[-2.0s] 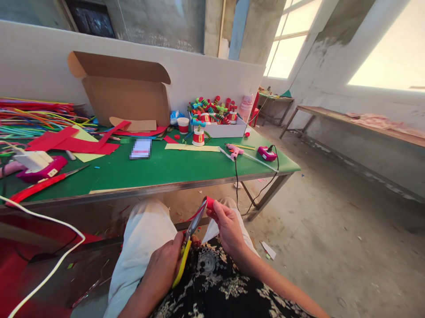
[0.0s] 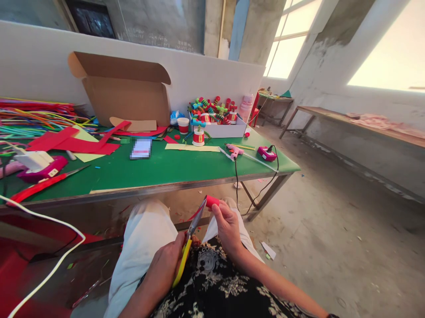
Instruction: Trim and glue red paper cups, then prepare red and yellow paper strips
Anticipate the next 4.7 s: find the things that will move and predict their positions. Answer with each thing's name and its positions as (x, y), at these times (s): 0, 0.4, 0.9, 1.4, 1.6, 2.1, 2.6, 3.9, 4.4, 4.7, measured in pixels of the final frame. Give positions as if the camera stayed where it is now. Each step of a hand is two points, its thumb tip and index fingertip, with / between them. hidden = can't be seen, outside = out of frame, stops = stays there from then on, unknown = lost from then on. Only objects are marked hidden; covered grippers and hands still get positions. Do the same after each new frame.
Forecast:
scissors with red and yellow handles: (189, 238) (189, 238) (189, 238) (172, 230) (164, 227) (168, 219) (173, 225) (187, 237) stops
small red paper tube: (212, 201) (213, 201) (212, 203) (213, 204) (212, 211) (201, 222) (195, 232) (216, 203) stops
right hand: (212, 204)/(204, 205) (212, 204)/(205, 205) (211, 208)/(203, 209) (218, 197)/(212, 205) (213, 198)/(211, 209) (197, 222)/(205, 215) (191, 235)/(199, 218) (220, 201)/(220, 208) stops

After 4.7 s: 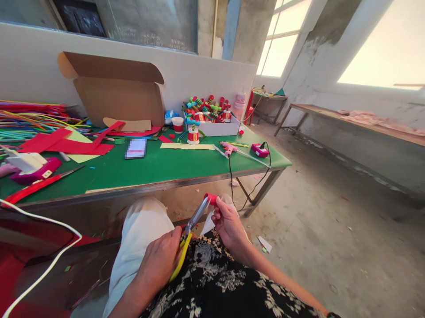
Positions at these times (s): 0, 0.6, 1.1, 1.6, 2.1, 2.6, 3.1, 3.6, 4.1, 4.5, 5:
right hand: (216, 197)/(216, 204) (215, 199)/(210, 204) (212, 200)/(209, 207) (213, 202)/(210, 210) (214, 202)/(213, 214) (213, 203)/(210, 210) (216, 199)/(211, 205) (212, 202)/(211, 212) (215, 198)/(211, 206) (215, 199)/(210, 206) (211, 202)/(208, 209)

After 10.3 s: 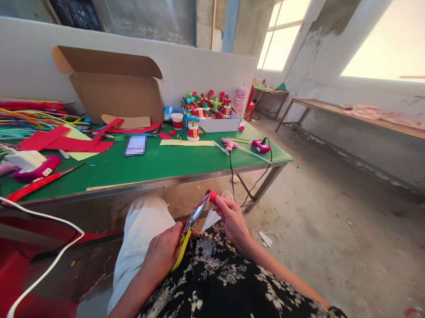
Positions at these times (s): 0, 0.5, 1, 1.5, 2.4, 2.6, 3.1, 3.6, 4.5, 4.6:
scissors with red and yellow handles: (187, 229) (187, 229) (188, 228) (188, 228) (188, 228) (189, 228) (189, 228) (189, 228) (148, 185) (133, 173)
small red paper tube: (212, 195) (213, 195) (214, 196) (214, 195) (214, 195) (214, 194) (214, 194) (214, 195) (206, 183) (200, 177)
left hand: (183, 236)/(185, 235) (182, 237)/(186, 234) (183, 236)/(185, 234) (184, 235)/(186, 233) (187, 234)/(187, 236) (188, 234)/(187, 236) (187, 233)/(186, 236) (188, 235)/(188, 236) (147, 191)/(142, 187) (132, 180)/(127, 177)
right hand: (216, 196)/(213, 206) (215, 197)/(214, 205) (214, 199)/(214, 211) (215, 199)/(214, 209) (214, 200)/(211, 206) (213, 200)/(211, 206) (213, 200)/(210, 207) (213, 201)/(209, 209) (206, 173)/(203, 177) (201, 167)/(198, 170)

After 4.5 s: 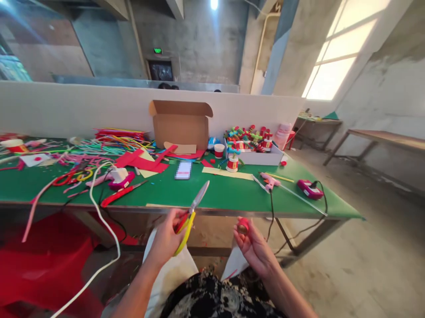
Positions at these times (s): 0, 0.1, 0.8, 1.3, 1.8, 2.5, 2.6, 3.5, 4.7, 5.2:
scissors with red and yellow handles: (190, 216) (180, 200) (159, 185) stops
small red paper tube: (243, 227) (238, 219) (236, 189) (231, 190) (230, 190) (231, 186) (232, 185) (236, 185) hidden hidden
decorated red and white paper cup: (232, 162) (232, 162) (232, 162) (234, 164) (233, 163) (215, 155) (212, 155) (219, 159) stops
pink hot glue gun: (270, 181) (270, 181) (270, 181) (270, 181) (270, 181) (270, 181) (270, 181) (274, 184) (240, 169) hidden
left hand: (189, 222)/(185, 217) (179, 207)/(175, 203) (167, 179)/(165, 178) (236, 167)/(231, 157) (237, 167)/(234, 159) (213, 151)/(213, 147) (209, 149)/(211, 146) (216, 153)/(217, 155) (209, 149)/(214, 152) (210, 151)/(214, 151)
right hand: (247, 218)/(241, 220) (243, 212)/(238, 211) (231, 189)/(230, 181) (228, 194)/(227, 187) (226, 193)/(227, 188) (231, 188)/(231, 185) (233, 186)/(231, 184) (268, 182)/(268, 184) (236, 170)/(234, 172) unknown

